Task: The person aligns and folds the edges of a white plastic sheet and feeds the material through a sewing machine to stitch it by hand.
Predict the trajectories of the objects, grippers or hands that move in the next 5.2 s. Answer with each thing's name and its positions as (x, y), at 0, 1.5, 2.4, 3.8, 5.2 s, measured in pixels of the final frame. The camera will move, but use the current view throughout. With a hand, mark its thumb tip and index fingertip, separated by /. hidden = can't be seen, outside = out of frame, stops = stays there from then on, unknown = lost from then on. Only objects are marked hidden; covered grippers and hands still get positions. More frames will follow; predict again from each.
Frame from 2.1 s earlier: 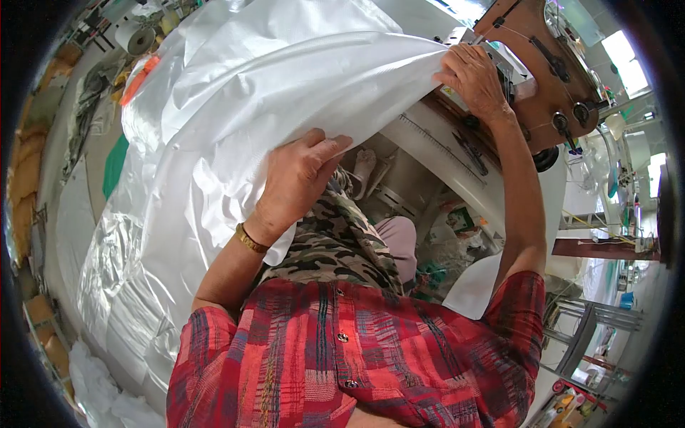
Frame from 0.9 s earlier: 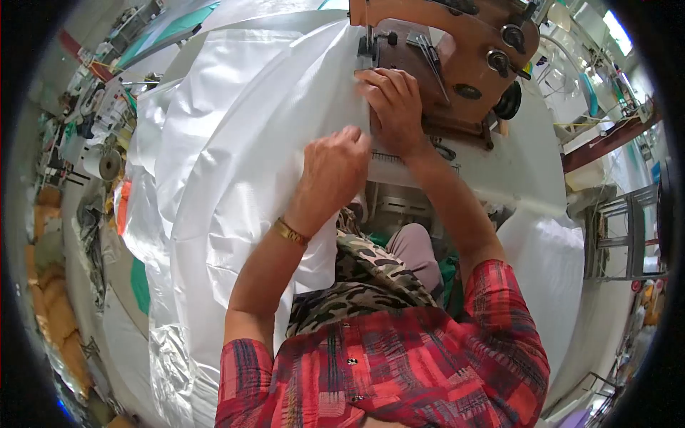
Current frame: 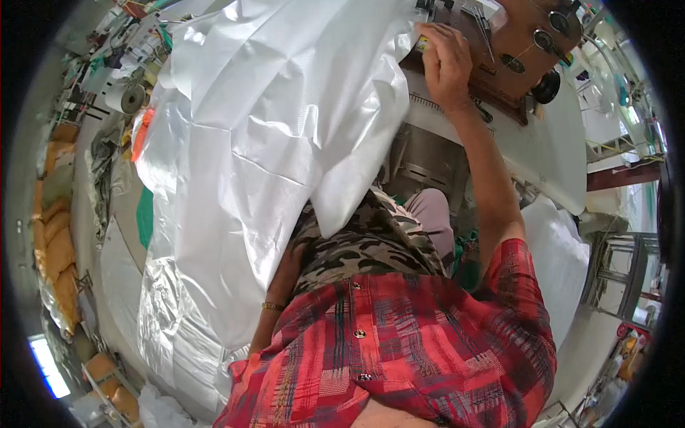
large white plastic sheet: (284, 118) (264, 135) (284, 161) (283, 173) (283, 171)
left hand: (305, 253)/(296, 232) (235, 278)/(239, 273) (296, 187)/(292, 188) (335, 221)/(335, 223) (319, 205)/(320, 212)
right hand: (429, 48)/(421, 33) (274, 200)/(273, 208) (360, 190)/(372, 182) (324, 278)/(336, 270) (352, 214)/(358, 224)

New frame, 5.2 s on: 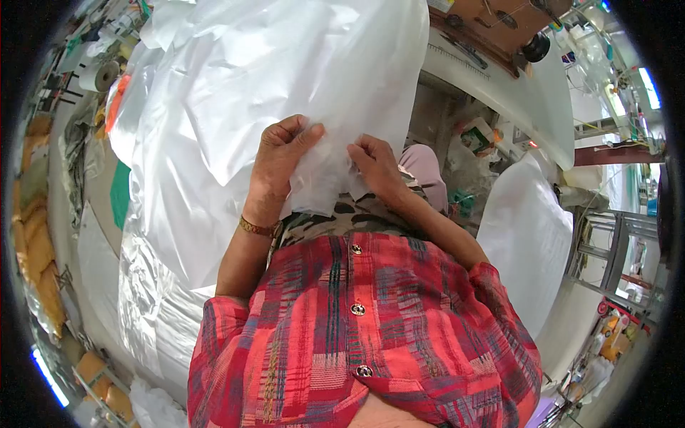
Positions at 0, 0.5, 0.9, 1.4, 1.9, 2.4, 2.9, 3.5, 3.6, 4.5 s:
large white plastic sheet: (278, 96) (282, 90) (280, 79) (281, 74) (268, 84) (277, 87) (269, 42) (255, 83) (252, 95) (240, 119)
left hand: (321, 126)/(321, 134) (322, 130)/(319, 133) (317, 131)/(311, 129) (332, 139)/(321, 148) (341, 160)/(343, 152) (325, 153)/(320, 153) (337, 151)/(362, 141) (312, 148)/(316, 138) (308, 137)/(309, 133) (317, 134)/(315, 126)
right hand: (350, 148)/(354, 161) (328, 138)/(335, 140) (313, 139)/(316, 126) (393, 151)/(401, 147) (337, 204)/(349, 202) (325, 203)/(325, 192) (277, 116)/(278, 97) (305, 143)/(297, 135) (342, 133)/(339, 128) (344, 103)/(345, 95)

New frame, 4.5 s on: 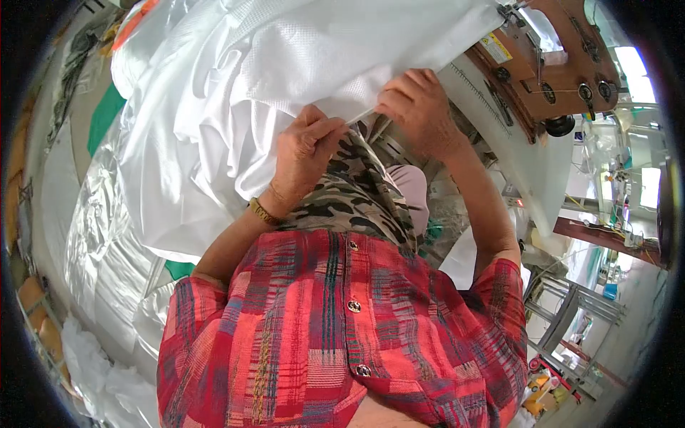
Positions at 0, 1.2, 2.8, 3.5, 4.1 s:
large white plastic sheet: (268, 86) (369, 7) (344, 30) (362, 41) (380, 44)
left hand: (342, 132)/(343, 123) (371, 142)/(379, 138) (321, 124)/(322, 115) (381, 127)/(389, 87) (420, 105)/(420, 105)
right hand: (380, 111)/(385, 104) (469, 43)/(477, 38) (470, 86)/(476, 83) (425, 124)/(422, 128) (421, 141)/(421, 152)

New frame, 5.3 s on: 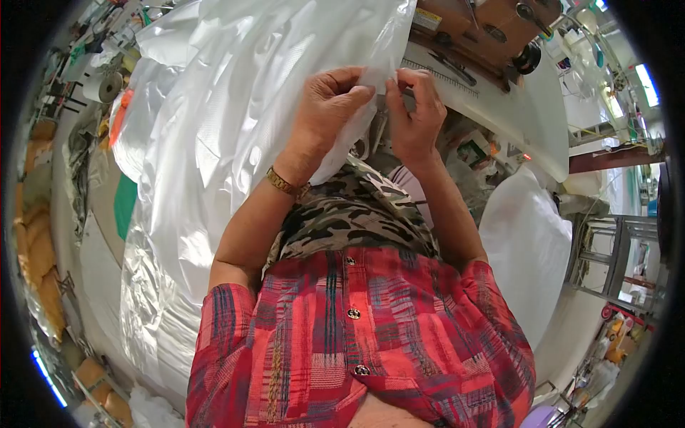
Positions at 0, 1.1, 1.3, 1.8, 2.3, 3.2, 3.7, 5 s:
large white plastic sheet: (252, 102) (234, 45) (251, 45) (254, 98) (257, 112) (261, 94) (282, 49) (275, 54)
left hand: (370, 89)/(378, 77) (364, 14)/(363, 19) (359, 55)/(354, 54) (351, 86)/(346, 92) (359, 95)/(353, 98) (346, 83)/(355, 63) (373, 87)/(382, 77) (388, 34)/(391, 19)
right hand: (393, 82)/(401, 75) (293, 52)/(297, 40) (286, 80)/(285, 64) (375, 85)/(372, 77) (376, 85)/(366, 77) (389, 21)/(387, 15) (401, 8)/(409, 0) (413, 7)/outside

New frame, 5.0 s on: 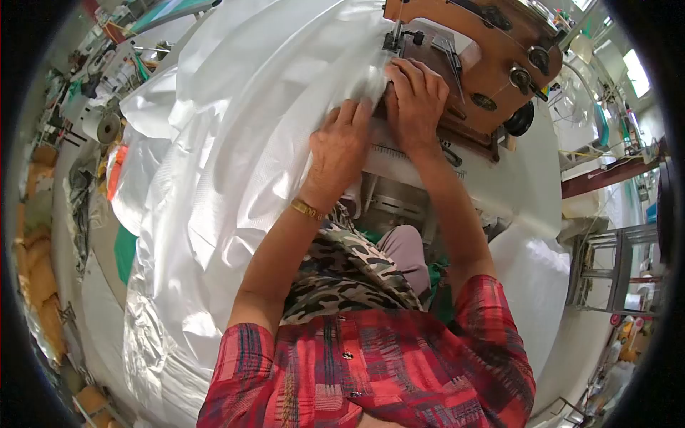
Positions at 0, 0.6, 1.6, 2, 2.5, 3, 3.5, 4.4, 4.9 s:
large white plastic sheet: (252, 144) (251, 150) (241, 157) (233, 151) (237, 134) (241, 130) (245, 123) stops
left hand: (364, 127)/(365, 109) (364, 110)/(370, 100) (366, 88)/(369, 77) (362, 95)/(368, 82) (366, 134)/(369, 97) (350, 142)/(347, 101) unknown
right hand: (391, 88)/(390, 67) (387, 88)/(389, 61) (385, 87)/(387, 62) (386, 89)/(390, 66) (389, 87)/(396, 68) (529, 149)/(535, 143) (521, 101)/(521, 103) (527, 96)/(527, 94) (527, 94)/(526, 92)

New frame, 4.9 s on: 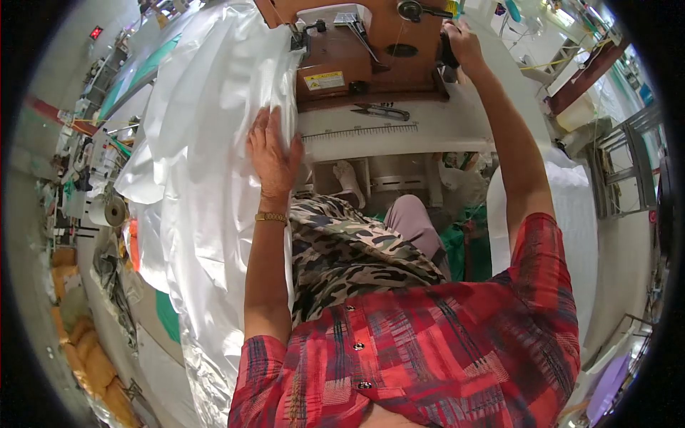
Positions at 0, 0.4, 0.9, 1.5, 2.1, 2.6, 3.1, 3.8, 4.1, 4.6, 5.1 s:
large white plastic sheet: (212, 160) (212, 160) (212, 160) (213, 166) (226, 162) (230, 157) (227, 167) (203, 153) (203, 155) (212, 178) (214, 187)
left hand: (295, 136)/(275, 107) (297, 136)/(278, 108) (298, 138)/(279, 111) (189, 121)/(165, 110) (218, 130)/(192, 125) (206, 128)/(196, 128) (186, 152)/(180, 151) (281, 36)/(270, 40) (281, 31)/(276, 18) (232, 65)/(230, 52) (342, 281)/(343, 273)
right hand: (449, 21)/(450, 21) (446, 30)/(444, 23) (445, 24)/(445, 23) (381, 127)/(372, 110) outside outside (296, 82)/(304, 74) (319, 133)/(325, 131) (319, 138)/(325, 132) (318, 134)/(326, 131) (290, 207)/(301, 186)

